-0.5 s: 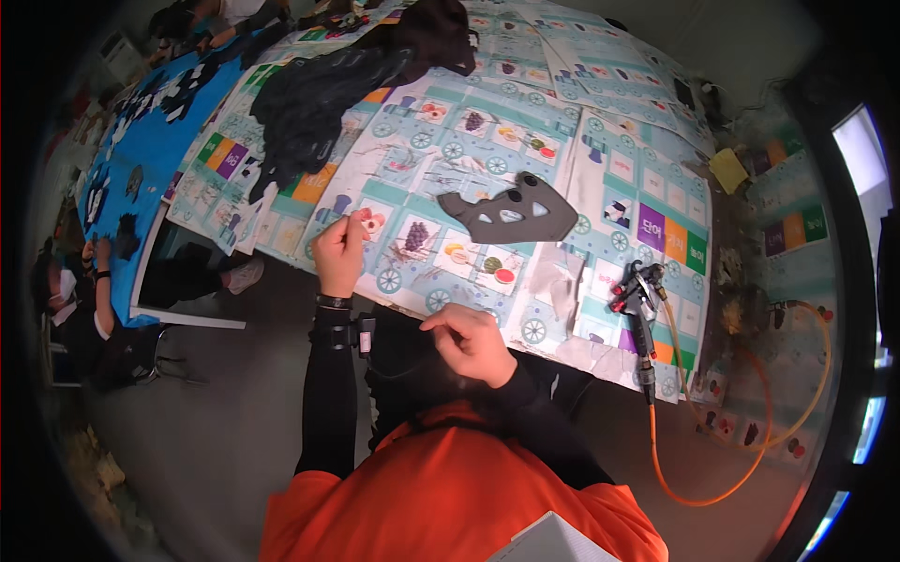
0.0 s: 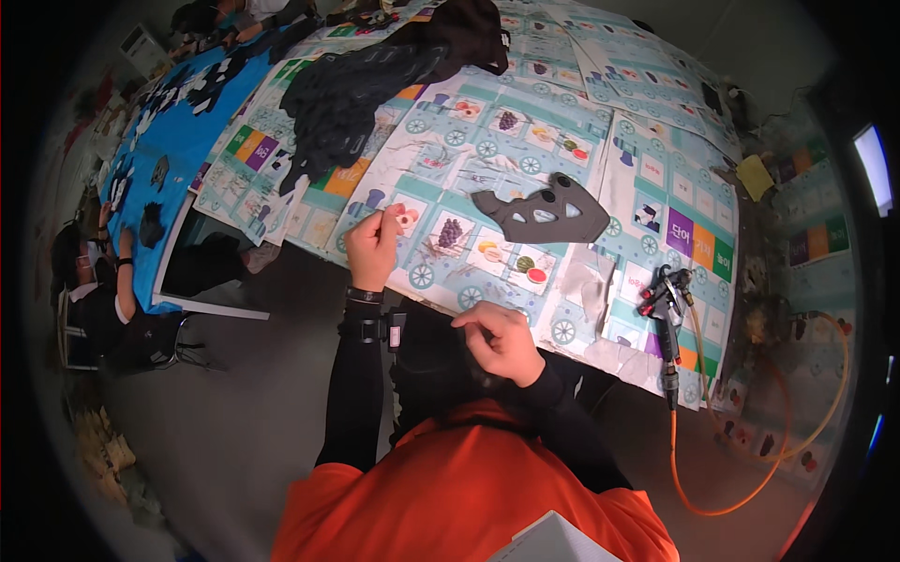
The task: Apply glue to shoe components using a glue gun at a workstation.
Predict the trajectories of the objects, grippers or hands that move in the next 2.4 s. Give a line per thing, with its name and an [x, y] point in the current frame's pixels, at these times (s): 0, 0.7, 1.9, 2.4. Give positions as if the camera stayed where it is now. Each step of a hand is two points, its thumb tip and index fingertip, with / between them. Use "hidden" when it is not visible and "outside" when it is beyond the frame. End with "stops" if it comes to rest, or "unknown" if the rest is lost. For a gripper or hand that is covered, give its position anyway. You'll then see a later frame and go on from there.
glue spray gun with orange hose: [667, 302] [670, 298] [628, 248] [596, 220]
dark gray shoe panel with cutouts: [550, 214] [554, 215] [568, 255] [568, 255]
left hand: [392, 209]/[399, 215] [495, 204]/[483, 181] [467, 228]/[467, 217] [424, 229]/[428, 222]
right hand: [475, 325]/[463, 324] [654, 322]/[669, 296] [640, 279]/[627, 265] [607, 248]/[604, 246]

